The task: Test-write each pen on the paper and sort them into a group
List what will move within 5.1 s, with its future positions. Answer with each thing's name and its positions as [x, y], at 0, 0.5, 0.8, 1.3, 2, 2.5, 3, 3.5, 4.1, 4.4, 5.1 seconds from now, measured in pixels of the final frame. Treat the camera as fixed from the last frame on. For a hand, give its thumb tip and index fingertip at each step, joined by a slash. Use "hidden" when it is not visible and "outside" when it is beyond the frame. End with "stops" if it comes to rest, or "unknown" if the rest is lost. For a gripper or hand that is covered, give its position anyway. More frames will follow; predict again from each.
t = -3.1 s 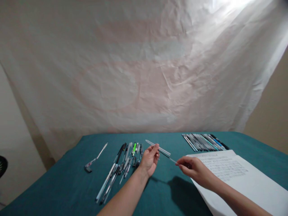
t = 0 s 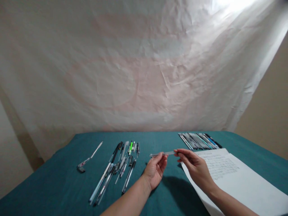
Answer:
left hand: [161, 154]/[162, 154] [162, 155]/[162, 154] [163, 155]/[163, 154] [164, 155]/[164, 154] [166, 156]/[166, 157] [166, 155]/[165, 155] [165, 155]/[165, 156] stops
right hand: [181, 155]/[177, 152] [180, 158]/[175, 152] [180, 158]/[175, 152] [180, 159]/[177, 155] [179, 160]/[182, 167] [179, 158]/[180, 168] [179, 159]/[179, 167] [179, 162]/[176, 160] [179, 162]/[179, 170] [180, 159]/[177, 163] [180, 159]/[180, 168]

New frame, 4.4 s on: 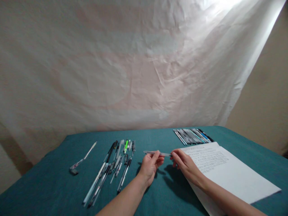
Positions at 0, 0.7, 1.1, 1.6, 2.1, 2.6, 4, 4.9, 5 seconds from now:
clear plastic pen: [158, 154] [159, 154] [159, 154] [160, 153] [160, 153] [161, 152] [222, 152] [235, 160] [234, 160]
left hand: [159, 151]/[161, 154] [161, 153]/[161, 154] [161, 153]/[161, 154] [162, 152]/[162, 152] [162, 152]/[162, 152] [163, 153]/[161, 151] [199, 203]/[200, 183] stops
right hand: [174, 155]/[172, 159] [174, 155]/[174, 164] [174, 155]/[174, 164] [174, 154]/[174, 163] [174, 155]/[174, 161] [176, 153]/[175, 163] [214, 151]/[210, 147] [221, 161]/[225, 166] [221, 161]/[224, 166]

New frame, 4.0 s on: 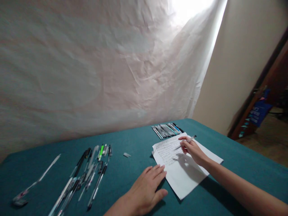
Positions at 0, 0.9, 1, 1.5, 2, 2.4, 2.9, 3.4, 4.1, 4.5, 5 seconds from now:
clear plastic pen: [187, 142] [196, 147] [195, 147] [196, 147] [196, 147] [196, 147] [196, 147] [197, 147] [177, 149] [150, 148] [150, 150]
clear pen cap: [127, 155] [127, 155] [127, 155] [127, 155] [127, 155] [127, 155] [127, 155] [127, 155] [135, 156] [137, 157] [139, 159]
right hand: [181, 142]/[179, 140] [187, 150]/[190, 153] [187, 150]/[189, 153] [187, 150]/[190, 153] [187, 150]/[190, 153] [187, 150]/[190, 154] [188, 150]/[191, 153] [187, 150]/[189, 153] [175, 143]/[174, 151] [150, 139]/[150, 149] [149, 141]/[151, 151]

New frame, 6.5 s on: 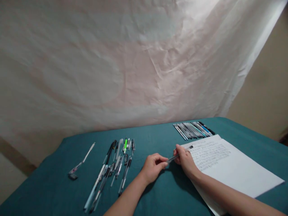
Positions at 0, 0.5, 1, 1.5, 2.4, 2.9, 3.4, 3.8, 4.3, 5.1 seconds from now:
clear plastic pen: [180, 154] [179, 154] [170, 152] [168, 142] [174, 132] [177, 135] stops
clear pen cap: [166, 162] [166, 160] [157, 152] [157, 136] hidden hidden hidden hidden hidden hidden
clear pen with black grip: [125, 176] [125, 176] [125, 176] [125, 176] [125, 176] [127, 174] [129, 172] [143, 174] [155, 183] [148, 175]
thin black ink refill: hidden hidden hidden hidden hidden hidden hidden hidden [159, 162] [166, 150]
left hand: [168, 165]/[170, 163] [168, 163]/[168, 161] [159, 152]/[158, 150] [155, 149]/[154, 146] [165, 160]/[166, 160] [128, 170]/[129, 169] [123, 173]/[128, 167] [147, 176]/[148, 171] [161, 181]/[160, 173] [153, 170]/[154, 162]
right hand: [177, 145]/[176, 155] [178, 146]/[174, 156] [183, 152]/[183, 155] [178, 146]/[179, 149] [176, 134]/[177, 134] [161, 175]/[162, 177] [161, 180]/[162, 183] [159, 178]/[158, 180] [160, 171]/[158, 173] [177, 144]/[176, 144]

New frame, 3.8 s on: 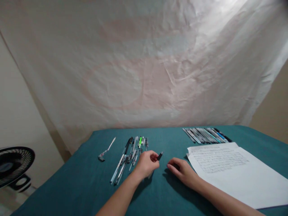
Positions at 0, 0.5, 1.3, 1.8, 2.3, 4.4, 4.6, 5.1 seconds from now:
clear pen with black grip: [156, 163] [166, 170] [160, 164] [162, 163] [163, 164] [159, 168] [159, 165] [167, 159]
thin black ink refill: hidden [170, 152] [176, 144] [179, 144] [180, 145] hidden hidden hidden
left hand: [159, 163]/[160, 160] [172, 166]/[171, 162] [165, 158]/[166, 154] [166, 160]/[168, 156] [168, 163]/[171, 158] [159, 165]/[162, 162] [160, 162]/[162, 158] [172, 155]/[171, 153]
right hand: [169, 166]/[169, 168] [171, 159]/[169, 161] [187, 140]/[186, 141] [190, 136]/[189, 138] [189, 137]/[188, 139] [151, 164]/[152, 166] [161, 162]/[160, 164] [183, 147]/[183, 148]

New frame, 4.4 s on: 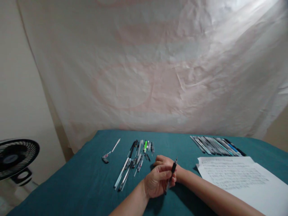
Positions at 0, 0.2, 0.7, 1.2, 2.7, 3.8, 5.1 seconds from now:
clear pen with black grip: [171, 177] [170, 173] [178, 167] [184, 163] [186, 166] [188, 168] [190, 168]
left hand: [171, 174]/[174, 171] [172, 170]/[174, 166] [184, 164]/[181, 161] [189, 164]/[192, 161] [189, 167]/[194, 165] [190, 168]/[196, 166] [191, 168]/[198, 166]
right hand: [159, 171]/[160, 173] [170, 170]/[169, 172] [196, 157]/[195, 157] [205, 157]/[202, 156] [202, 165]/[201, 163] [199, 162]/[203, 170] [201, 167]/[201, 168]

